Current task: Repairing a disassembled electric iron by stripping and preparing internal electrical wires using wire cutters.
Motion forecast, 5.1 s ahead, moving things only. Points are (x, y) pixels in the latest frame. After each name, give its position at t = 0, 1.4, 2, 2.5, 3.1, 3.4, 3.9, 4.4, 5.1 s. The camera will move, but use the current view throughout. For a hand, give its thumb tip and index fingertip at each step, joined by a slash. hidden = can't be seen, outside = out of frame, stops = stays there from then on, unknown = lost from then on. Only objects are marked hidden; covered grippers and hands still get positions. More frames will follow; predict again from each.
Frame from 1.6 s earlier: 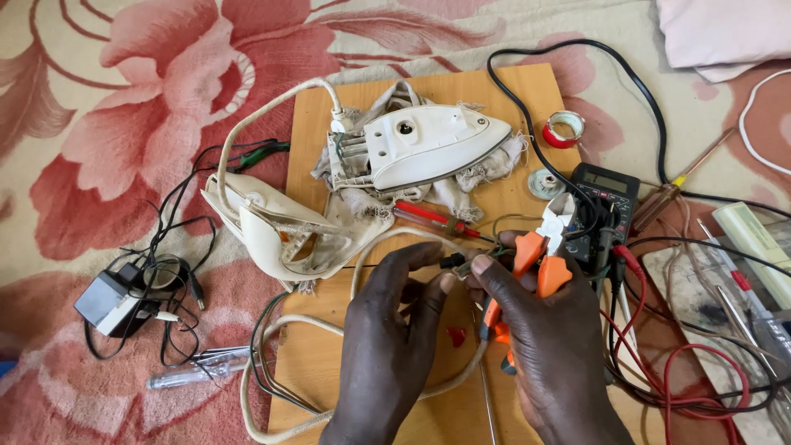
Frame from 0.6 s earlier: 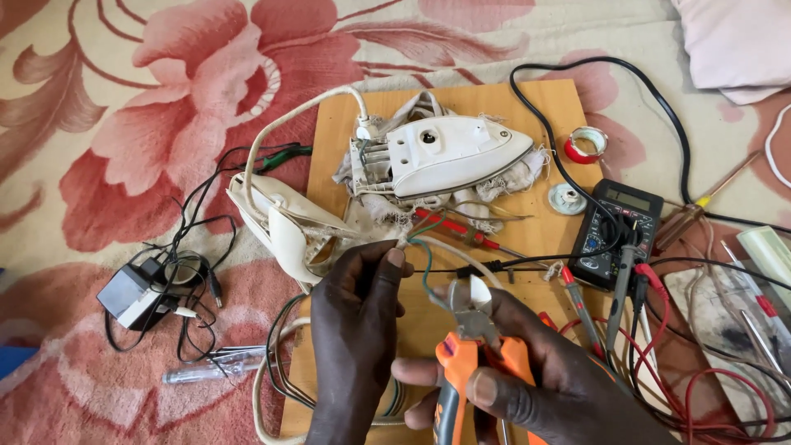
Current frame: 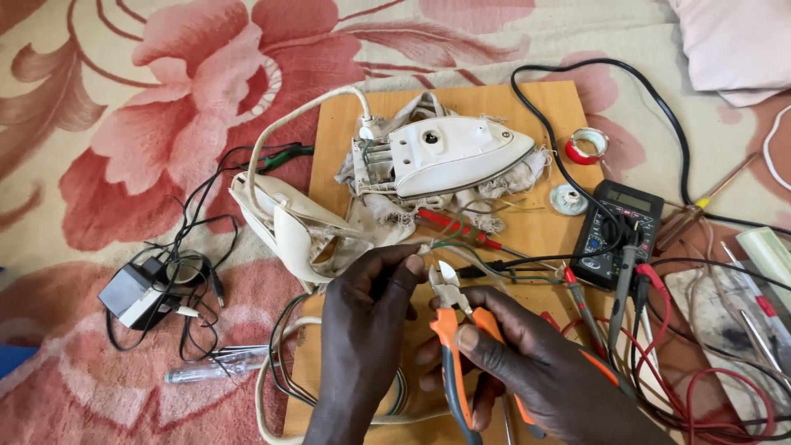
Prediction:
cream power cord with exposed wires: (424, 250) (429, 259) (433, 263) (427, 267) (431, 262) (437, 265) stops
left hand: (415, 260)/(426, 258) (418, 268)/(431, 261) (421, 270)/(434, 258) (415, 268)/(428, 264) (415, 259)/(429, 263) (421, 265)/(437, 267) (425, 267)/(438, 277) stops
right hand: (454, 331)/(427, 316) (458, 312)/(430, 328) (409, 330)/(439, 355) (409, 339)/(439, 361) (432, 346)/(449, 408) (450, 341)/(428, 338) (445, 327)/(411, 339) (449, 326)/(425, 344) (420, 338)/(427, 362)

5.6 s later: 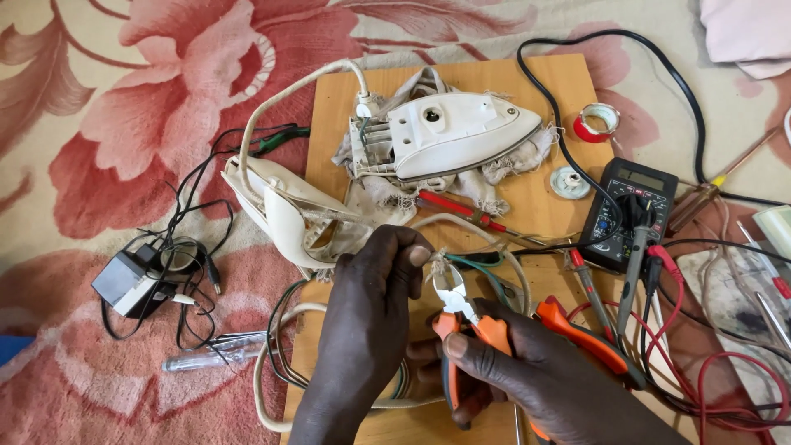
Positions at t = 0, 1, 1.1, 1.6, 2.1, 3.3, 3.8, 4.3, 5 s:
orange-handled wire cutters: (465, 321) (493, 306) (487, 313) (484, 313) (479, 313) (482, 313) (477, 306) (472, 308) (459, 314)
cream power cord with exposed wires: (436, 257) (443, 245) (442, 242) (455, 249) (451, 250) (451, 252) (447, 253) (447, 249) (435, 254)
left hand: (418, 247)/(426, 263) (436, 254)/(437, 259) (433, 250)/(437, 251) (440, 256)/(445, 278) (437, 253)/(437, 280) (439, 250)/(437, 298) (436, 251)/(435, 295) (435, 246)/(434, 290) (427, 249)/(424, 289)
right hand: (444, 335)/(437, 366) (474, 307)/(444, 355) (472, 324)/(446, 333) (473, 323)/(436, 326) (478, 312)/(441, 330) (471, 318)/(449, 338) (474, 300)/(445, 323) (471, 297)/(443, 329) (415, 316)/(449, 337)

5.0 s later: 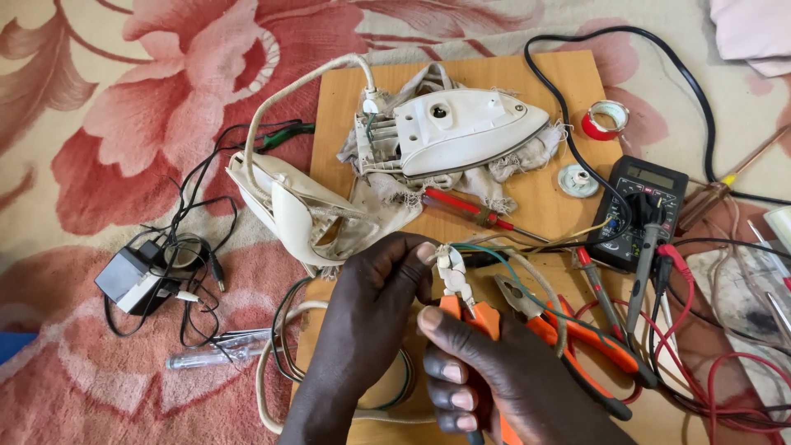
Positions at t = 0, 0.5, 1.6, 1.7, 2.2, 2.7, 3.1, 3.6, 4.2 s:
orange-handled wire cutters: (465, 311) (464, 319) (456, 323) (453, 344) (549, 274) (578, 271) (596, 266) (599, 265) (593, 266)
cream power cord with exposed wires: (441, 251) (439, 254) (435, 237) (428, 231) (432, 246) (467, 295) (498, 290) (487, 300) (480, 300)
left hand: (433, 245)/(430, 286) (432, 245)/(430, 277) (444, 250)/(445, 231) (439, 248)/(438, 209) (472, 281)/(437, 240) (485, 307)/(468, 310) (505, 296)/(500, 329) (492, 313)/(496, 302) (482, 313)/(473, 326)
right hand: (420, 313)/(454, 335) (429, 325)/(447, 347) (434, 339)/(424, 339) (438, 363)/(419, 370) (517, 283)/(498, 273) (522, 263)/(514, 272) (514, 272)/(522, 254) (523, 266)/(534, 246) (514, 271)/(544, 249)

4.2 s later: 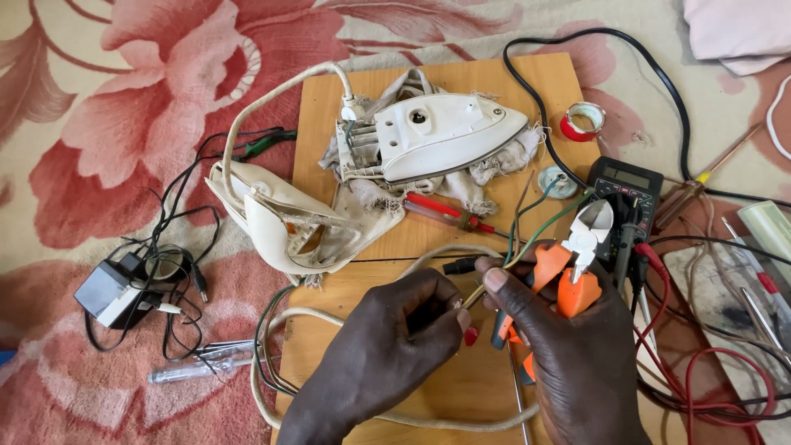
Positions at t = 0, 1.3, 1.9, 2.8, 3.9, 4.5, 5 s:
orange-handled wire cutters: (571, 268) (559, 267) (577, 264) (558, 266) (539, 271) (545, 269) (551, 276)
cream power cord with exposed wires: (462, 304) (447, 296) (453, 275) (483, 286) (470, 284) stops
left hand: (464, 318)/(456, 330) (420, 250)/(426, 290) (444, 281)/(451, 280) (480, 306)/(486, 248) (469, 293)/(472, 261) (466, 305)/(484, 272) (449, 310)/(478, 267)
right hand: (495, 275)/(525, 253) (490, 271)/(507, 251) (518, 256)/(525, 256) (506, 266)/(511, 259) (479, 281)/(504, 259) (486, 278)/(507, 261) (491, 280)/(511, 269)

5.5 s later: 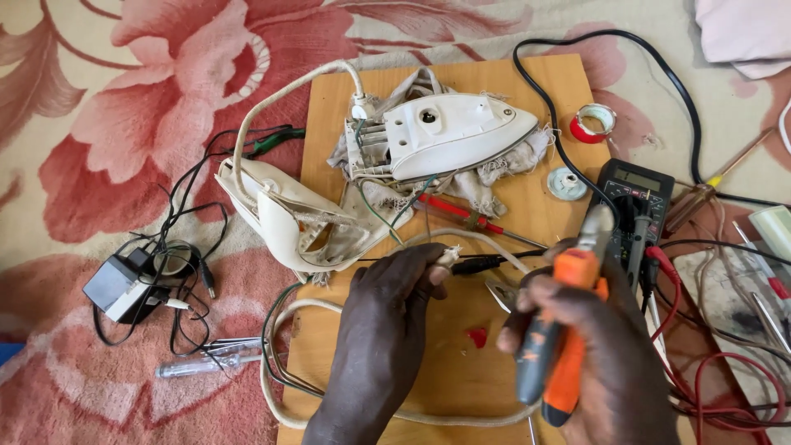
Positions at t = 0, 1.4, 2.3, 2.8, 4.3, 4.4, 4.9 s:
orange-handled wire cutters: (573, 284) (539, 280) (509, 291) (505, 294) (525, 302) (526, 300) (521, 291)
cream power cord with exposed wires: (447, 256) (453, 255) (461, 259) (459, 260) (474, 254) (475, 254) (483, 251)
left hand: (440, 269)/(450, 257) (448, 267)/(451, 250) (452, 273)/(454, 251) (451, 275)/(453, 253) (468, 269)/(479, 253) (469, 270)/(481, 249) (475, 265)/(490, 236)
right hand: (546, 296)/(549, 265) (552, 309)/(536, 222) (530, 323)/(502, 227) (525, 319)/(498, 247) (484, 302)/(480, 308) (486, 301)/(484, 318) (523, 303)/(513, 246)

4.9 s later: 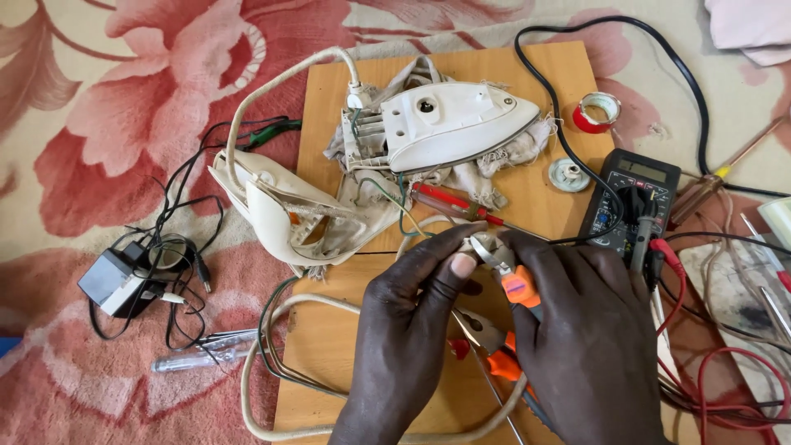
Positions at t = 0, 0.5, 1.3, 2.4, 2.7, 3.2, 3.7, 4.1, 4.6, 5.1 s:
orange-handled wire cutters: (517, 284) (516, 281) (510, 282) (528, 280) (539, 285) (521, 284) (542, 276) (566, 284) (616, 256) (592, 262)
cream power cord with exposed wires: (476, 242) (466, 235) (469, 241) (459, 241) (443, 238) (472, 253) (457, 241) (490, 263) (481, 262) (472, 257)
left hand: (467, 257)/(484, 227) (459, 252)/(487, 244) (464, 256)/(489, 253) (456, 251)/(488, 238) (444, 247)/(461, 216) (487, 264)/(469, 264) (446, 249)/(456, 248) (479, 268)/(486, 266) (472, 274)/(465, 226) (464, 262)/(464, 224)
right hand: (519, 296)/(509, 238) (534, 306)/(506, 221) (515, 304)/(504, 254) (489, 300)/(515, 335) (508, 271)/(522, 247) (549, 303)/(513, 204) (569, 301)/(533, 213) (489, 285)/(502, 274) (531, 246)/(566, 246) (543, 246)/(543, 219)

